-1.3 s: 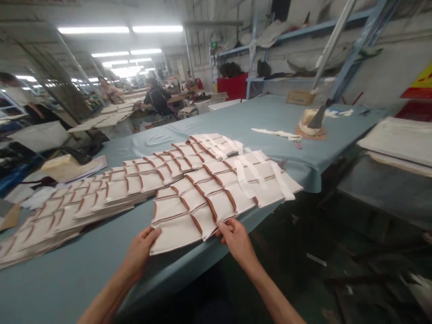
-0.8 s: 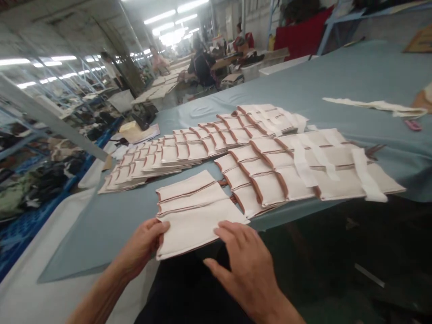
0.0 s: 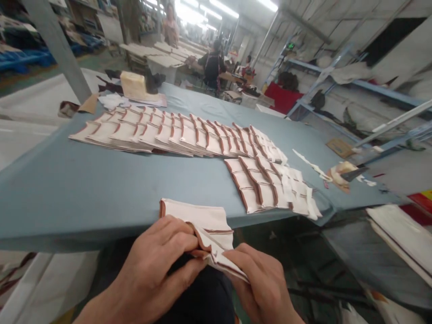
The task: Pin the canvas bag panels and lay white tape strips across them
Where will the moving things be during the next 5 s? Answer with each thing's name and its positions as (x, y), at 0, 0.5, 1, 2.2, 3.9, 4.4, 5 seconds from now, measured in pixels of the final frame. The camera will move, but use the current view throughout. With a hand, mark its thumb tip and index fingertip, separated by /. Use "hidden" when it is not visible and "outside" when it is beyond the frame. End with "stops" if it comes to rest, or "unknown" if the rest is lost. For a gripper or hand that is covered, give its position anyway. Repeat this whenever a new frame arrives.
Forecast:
cream canvas bag with brown lining: (201, 232) (211, 300) outside (177, 271) hidden hidden (208, 255)
white tape strip: (286, 184) (286, 184) (286, 184) (286, 184) (288, 178) (282, 167) (219, 222)
left hand: (199, 251)/(201, 260) (207, 272)/(212, 285) (192, 293)/(197, 314) (182, 264)/(178, 292) unknown
right hand: (230, 270)/(222, 265) (215, 286)/(223, 287) (201, 293)/(210, 293) (190, 269)/(189, 280) (296, 188)/(291, 192) (281, 166)/(283, 168) (226, 220)/(216, 216)

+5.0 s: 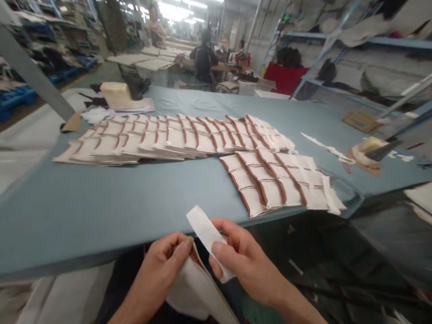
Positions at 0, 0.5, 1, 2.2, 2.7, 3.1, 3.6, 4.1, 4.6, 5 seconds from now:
cream canvas bag with brown lining: (192, 288) (129, 314) outside outside outside outside outside outside outside outside
white tape strip: (209, 239) outside hidden hidden outside outside outside hidden hidden hidden
left hand: (196, 237)/(191, 263) (149, 298)/(156, 317) outside outside (158, 316)/outside (155, 320)/outside outside outside outside outside
right hand: (207, 245)/(200, 237) outside/(156, 280) outside outside outside outside outside (159, 322)/outside outside outside

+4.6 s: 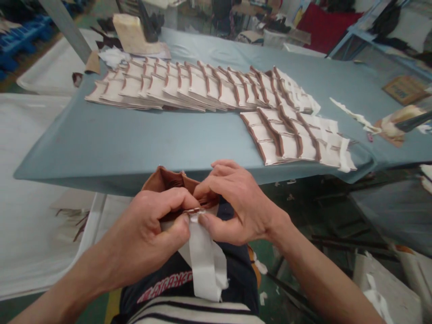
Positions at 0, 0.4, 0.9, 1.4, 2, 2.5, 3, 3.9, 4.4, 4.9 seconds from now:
cream canvas bag with brown lining: (186, 212) (182, 212) (180, 212) (183, 217) (191, 214) (200, 219) (188, 219) (213, 242) (208, 240) (210, 234)
white tape strip: (204, 257) (195, 256) (184, 259) (185, 263) (186, 274) (188, 280) (144, 246) (168, 261) (175, 262) (179, 259)
left hand: (180, 217)/(191, 229) (174, 217)/(185, 222) (173, 216)/(187, 218) (182, 213)/(169, 229) (192, 227)/(168, 239) unknown
right hand: (197, 220)/(196, 211) (196, 218)/(201, 221) (194, 219)/(193, 222) (203, 221)/(205, 229) (196, 232)/(195, 240) (193, 241)/(195, 246) (213, 214)/(217, 215) (209, 211)/(219, 212) (208, 214)/(224, 208) (218, 204)/(227, 208)

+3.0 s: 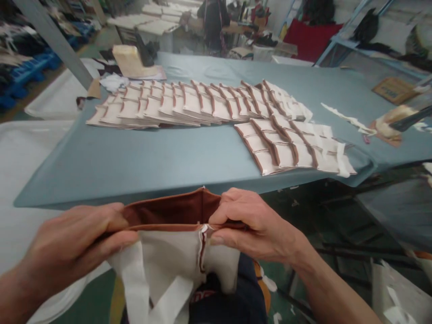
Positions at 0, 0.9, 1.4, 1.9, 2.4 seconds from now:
cream canvas bag with brown lining: (181, 248) (205, 274) (200, 272) (204, 264) (204, 273)
white tape strip: (135, 283) (159, 300) (165, 302) (170, 296) (168, 304)
right hand: (203, 244)/(211, 241) (200, 239)/(212, 238) (200, 243)/(217, 234) (210, 229)/(220, 233) (205, 236)/(223, 238)

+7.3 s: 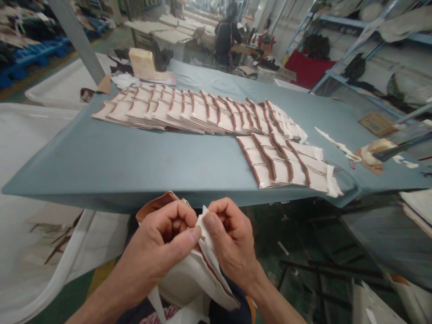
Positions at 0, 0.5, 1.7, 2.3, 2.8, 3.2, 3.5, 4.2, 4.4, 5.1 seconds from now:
cream canvas bag with brown lining: (189, 274) (189, 271) (181, 265) (179, 262) (184, 263) (169, 247) (174, 265) (167, 262) (174, 258) (173, 255)
white tape strip: (159, 306) (178, 319) (191, 304) (187, 303) (192, 301) (182, 309) (172, 317) outside (152, 312) (156, 312)
white tape strip: (206, 236) (207, 234) (192, 247) (190, 247) (195, 248) (196, 269) (200, 272) (188, 277) (185, 279) (187, 285)
left hand: (201, 229)/(190, 237) (206, 227)/(200, 234) (182, 242)/(187, 257) (176, 235)/(182, 250) (180, 244)/(187, 257) (185, 247)/(187, 264) (181, 243)/(184, 262) (168, 239)/(170, 246) (166, 238)/(176, 244) (174, 245)/(168, 261)
right hand: (203, 213)/(205, 224) (207, 218)/(208, 224) (190, 239)/(197, 249) (188, 236)/(195, 243) (190, 236)/(199, 243) (190, 233)/(197, 248) (202, 224)/(201, 218) (186, 242)/(191, 247) (189, 244)/(193, 247) (199, 249)/(191, 258)

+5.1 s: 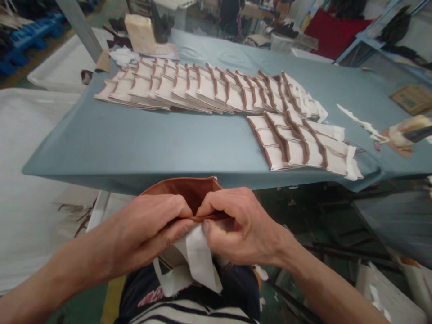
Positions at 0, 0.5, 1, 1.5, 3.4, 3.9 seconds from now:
cream canvas bag with brown lining: (186, 229) (185, 246) (196, 245) (153, 272) (167, 254) (179, 254)
white tape strip: (172, 279) (165, 295) (125, 297) hidden hidden hidden
white tape strip: (201, 257) (199, 271) (170, 263) (181, 226) (195, 189) (224, 211)
left hand: (186, 220)/(181, 235) (193, 228)/(167, 240) unknown
right hand: (212, 225)/(204, 233) (209, 228)/(200, 235) (218, 217)/(226, 211) (173, 223)/(189, 223) (194, 197)/(204, 206) (226, 184)/(234, 198)

